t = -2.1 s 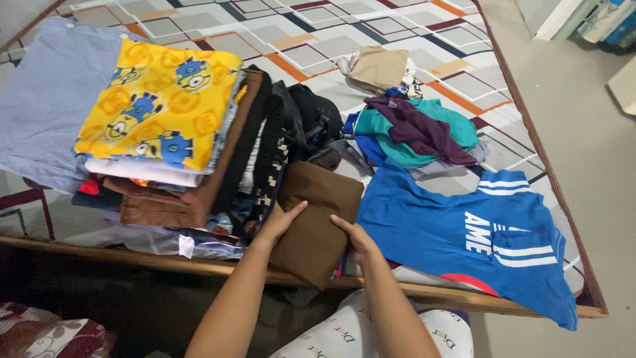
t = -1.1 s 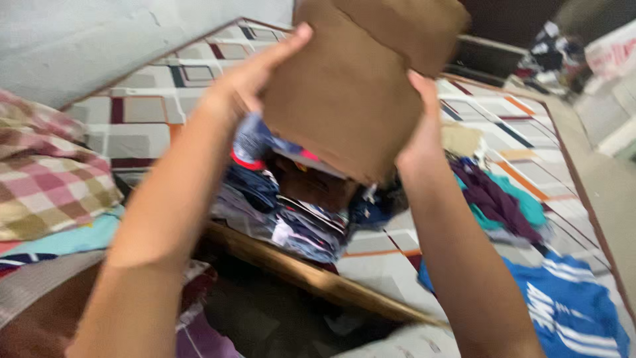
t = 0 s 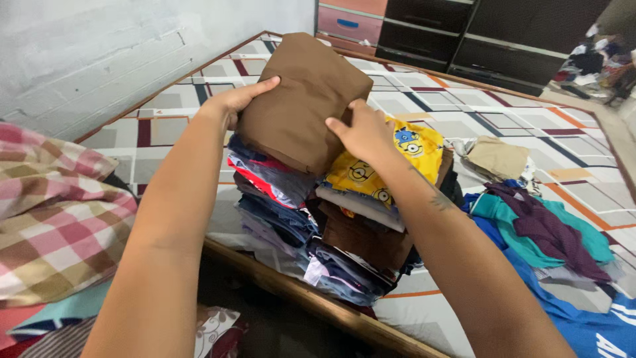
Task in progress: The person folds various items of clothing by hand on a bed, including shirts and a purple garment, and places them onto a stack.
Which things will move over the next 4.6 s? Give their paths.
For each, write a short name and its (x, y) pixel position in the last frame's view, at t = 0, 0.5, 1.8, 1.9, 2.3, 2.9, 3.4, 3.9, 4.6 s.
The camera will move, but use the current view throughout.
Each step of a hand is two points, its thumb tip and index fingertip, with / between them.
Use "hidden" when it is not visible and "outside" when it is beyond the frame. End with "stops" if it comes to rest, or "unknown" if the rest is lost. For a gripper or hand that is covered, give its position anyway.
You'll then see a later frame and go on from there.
folded brown clothes bundle: (303, 102) (261, 89) (165, 132) (170, 137) (224, 173) (225, 165) (176, 163) hidden hidden
blue Captain America T-shirt: (581, 323) (581, 323) (581, 323) (581, 323) (581, 323) (581, 323) (581, 323) (581, 323) (546, 334)
left hand: (277, 83)/(277, 98) (231, 73)/(248, 79) (151, 131)/(165, 138) (162, 134)/(176, 140) (214, 171)/(220, 172) (245, 181)/(244, 161) (235, 95)/(230, 69) (512, 197)/(528, 155) (467, 284)/(456, 273)
right hand: (330, 123)/(353, 106) (283, 90)/(319, 55) (222, 131)/(198, 133) (218, 139)/(204, 139) (248, 182)/(262, 185) (226, 207)/(232, 181) (263, 162)/(255, 110) (606, 272)/outside outside

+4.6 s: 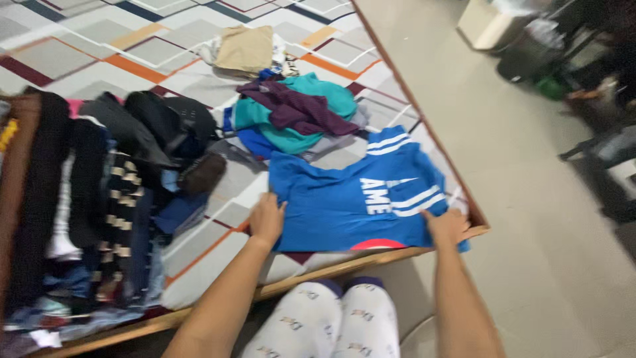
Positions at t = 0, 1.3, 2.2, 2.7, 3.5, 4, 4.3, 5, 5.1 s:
blue Captain America T-shirt: (360, 201) (313, 216) (310, 218) (305, 219) (298, 223) (303, 219) (306, 226) (306, 237) (309, 238)
left hand: (286, 203)/(275, 197) (224, 191)/(209, 192) (232, 249)/(216, 244) (253, 241)/(243, 219) (350, 215)/(344, 198) (249, 200)/(256, 184) (224, 198)/(227, 188) (217, 217)/(215, 212) (217, 228)/(217, 223)
right hand: (420, 212)/(454, 212) (362, 131)/(365, 128) (395, 202)/(408, 205) (387, 202)/(397, 189) (391, 195)/(390, 191) (380, 164)/(379, 155) (348, 149)/(356, 140) (391, 221)/(392, 211) (394, 222)/(394, 217)

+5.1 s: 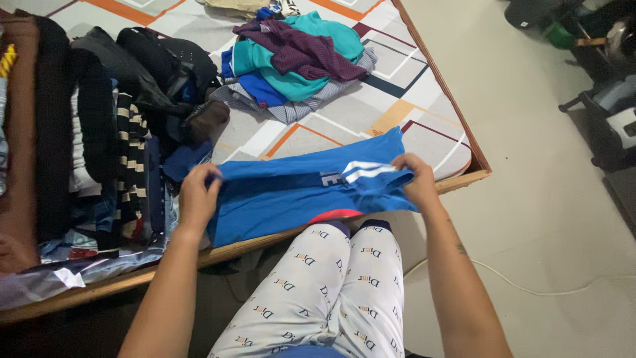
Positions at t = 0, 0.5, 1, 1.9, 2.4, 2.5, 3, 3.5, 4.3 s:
blue Captain America T-shirt: (312, 191) (308, 189) (326, 159) (316, 160) (319, 165) (320, 165) (322, 162) (315, 165) (293, 157)
left hand: (220, 181)/(219, 177) (220, 179)/(201, 176) (233, 131)/(223, 127) (366, 179)/(372, 165) (369, 156)/(365, 139) (368, 149)/(366, 137) (363, 152)/(360, 137) (344, 156)/(351, 136) (320, 168)/(316, 148)
right hand: (397, 175)/(397, 170) (392, 135)/(410, 135) (429, 120)/(436, 124) (405, 186)/(403, 175) (402, 144)/(403, 143) (405, 142)/(407, 141) (399, 147)/(407, 136) (405, 156)/(430, 154) (345, 138)/(350, 118)

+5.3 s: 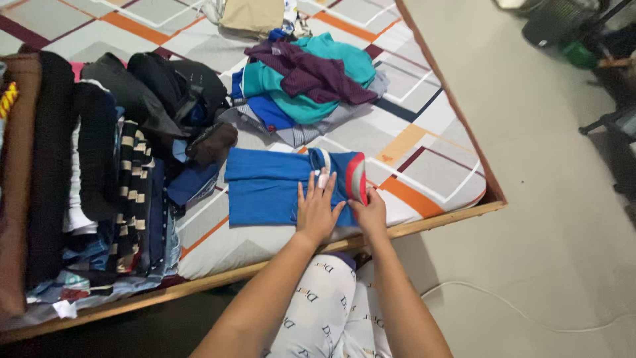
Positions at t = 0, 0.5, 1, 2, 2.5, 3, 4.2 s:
blue Captain America T-shirt: (293, 187) (285, 176) (277, 180) (227, 217) (221, 226) stops
purple striped sleeveless top: (310, 72) (310, 72) (310, 72) (310, 72) (310, 72) (292, 92) (369, 239)
left hand: (344, 201)/(333, 171) (250, 169)/(264, 172) (267, 175)/(246, 165) (233, 216)/(215, 188) (264, 172)/(254, 148) (276, 142)/(258, 99) (215, 130)/(205, 126)
right hand: (348, 201)/(358, 185) (275, 195)/(283, 178) (286, 183)/(305, 152) (234, 212)/(241, 183) (291, 122)/(294, 101) (316, 95)/(316, 84) outside

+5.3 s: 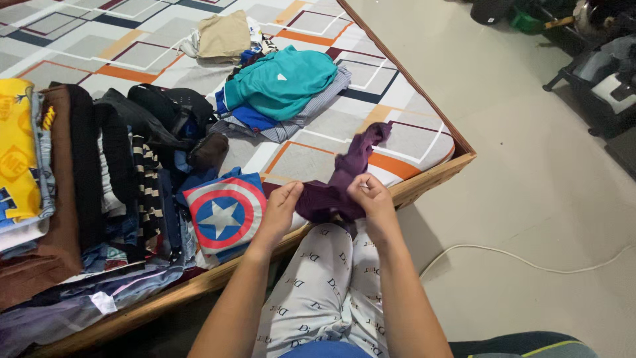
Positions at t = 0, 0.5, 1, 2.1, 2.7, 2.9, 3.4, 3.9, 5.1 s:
purple striped sleeveless top: (336, 191) (338, 184) (334, 186) (328, 195) (311, 181) (291, 206) (326, 200) (330, 215) (250, 187)
left hand: (302, 187)/(310, 191) (312, 192)/(323, 197) (310, 194)/(320, 198) (303, 194)/(299, 177) (235, 174)/(252, 170) (284, 183)/(298, 179) (348, 270)/(361, 244) (285, 184)/(302, 177) (238, 171)/(268, 161)
right hand: (350, 190)/(354, 188) (317, 202)/(327, 201) (321, 199)/(321, 199) (369, 173)/(357, 169) (426, 148)/(441, 129) (348, 187)/(350, 179) (320, 172)/(313, 149) (316, 202)/(302, 177) (344, 176)/(339, 172)

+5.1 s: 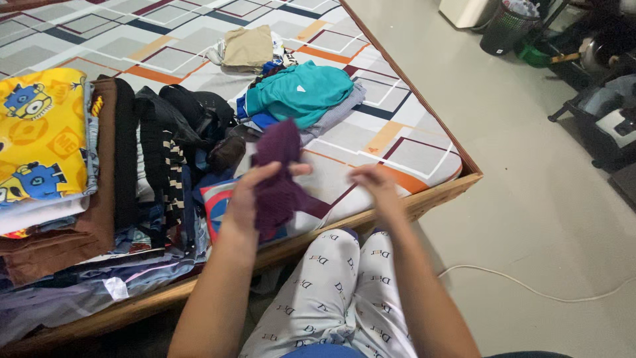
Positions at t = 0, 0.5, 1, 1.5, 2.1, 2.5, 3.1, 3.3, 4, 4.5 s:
purple striped sleeveless top: (276, 179) (296, 192) (279, 188) (293, 202) (341, 158) (356, 103) (341, 167) (338, 168) (338, 167) (339, 182)
left hand: (268, 163)/(295, 156) (298, 181)/(320, 167) (276, 189)/(299, 171) (277, 191)/(293, 180) (224, 124)/(247, 124) (236, 54)/(241, 60) (254, 198)/(252, 195) (251, 194)/(255, 192) (249, 190)/(250, 188) (242, 206)/(239, 197)
right hand: (359, 178)/(355, 174) (316, 194)/(305, 182) (342, 185)/(336, 175) (357, 180)/(353, 184) (528, 107)/(515, 113) (537, 48)/(526, 48) (432, 183)/(432, 184) (430, 187)/(429, 187) (438, 183)/(438, 184) (441, 201)/(440, 196)

